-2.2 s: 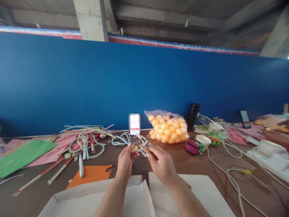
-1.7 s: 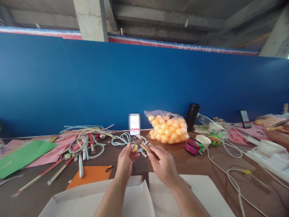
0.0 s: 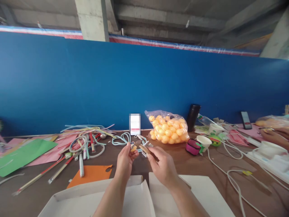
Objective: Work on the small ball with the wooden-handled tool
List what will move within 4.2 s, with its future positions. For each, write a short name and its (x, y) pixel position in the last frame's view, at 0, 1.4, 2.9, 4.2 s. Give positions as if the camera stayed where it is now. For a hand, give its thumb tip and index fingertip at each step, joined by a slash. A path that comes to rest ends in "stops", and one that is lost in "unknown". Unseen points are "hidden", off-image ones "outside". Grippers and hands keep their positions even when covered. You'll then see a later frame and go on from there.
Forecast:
wooden-handled hammer: (147, 151) (168, 171) stops
right hand: (150, 153)/(146, 148) (155, 150)/(153, 151) (147, 150)/(146, 148) (150, 147)/(150, 148)

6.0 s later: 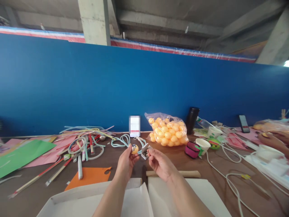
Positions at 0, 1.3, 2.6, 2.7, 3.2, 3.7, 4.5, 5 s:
small orange ball studded with metal tacks: (135, 149) (136, 151) (142, 154) stops
left hand: (132, 144)/(135, 147) (134, 145)/(137, 149) (142, 148)/(143, 153) stops
right hand: (150, 149)/(149, 149) (148, 153)/(148, 153) (146, 153)/(146, 155) (147, 152)/(146, 156) (148, 153)/(148, 154) (148, 153)/(147, 152) (147, 154)/(147, 155) (147, 154)/(148, 155)

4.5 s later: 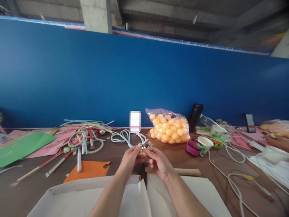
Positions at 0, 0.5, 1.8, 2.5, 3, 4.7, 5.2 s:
small orange ball studded with metal tacks: (143, 151) (142, 151) (143, 151) (142, 150) (143, 151) (143, 151) (130, 144)
wooden-handled hammer: (177, 172) (177, 172) (177, 172) (177, 172) (177, 172) (177, 172) (158, 170)
right hand: (147, 150)/(147, 151) (147, 151)/(147, 151) (145, 151)/(146, 153) (144, 150)/(145, 153) (143, 149)/(146, 151) (143, 149)/(146, 151) (164, 172)/(157, 169)

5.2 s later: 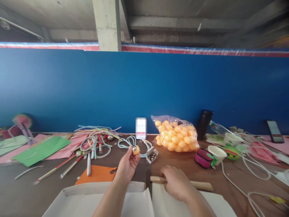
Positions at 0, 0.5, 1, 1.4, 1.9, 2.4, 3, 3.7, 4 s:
small orange ball studded with metal tacks: (136, 150) (137, 150) (142, 152) stops
wooden-handled hammer: (163, 180) (159, 158) (158, 158) (157, 159) (157, 158) (158, 157) (157, 158) (160, 157) (158, 158)
left hand: (132, 147)/(134, 148) (133, 148)/(136, 148) (139, 151)/(141, 150) stops
right hand: (171, 183)/(163, 179) (161, 163)/(158, 163) (157, 161)/(153, 155) (157, 161)/(153, 156) (157, 161)/(154, 156) (158, 161)/(154, 153) (158, 161)/(154, 154) (159, 159)/(156, 154) (158, 160)/(155, 156)

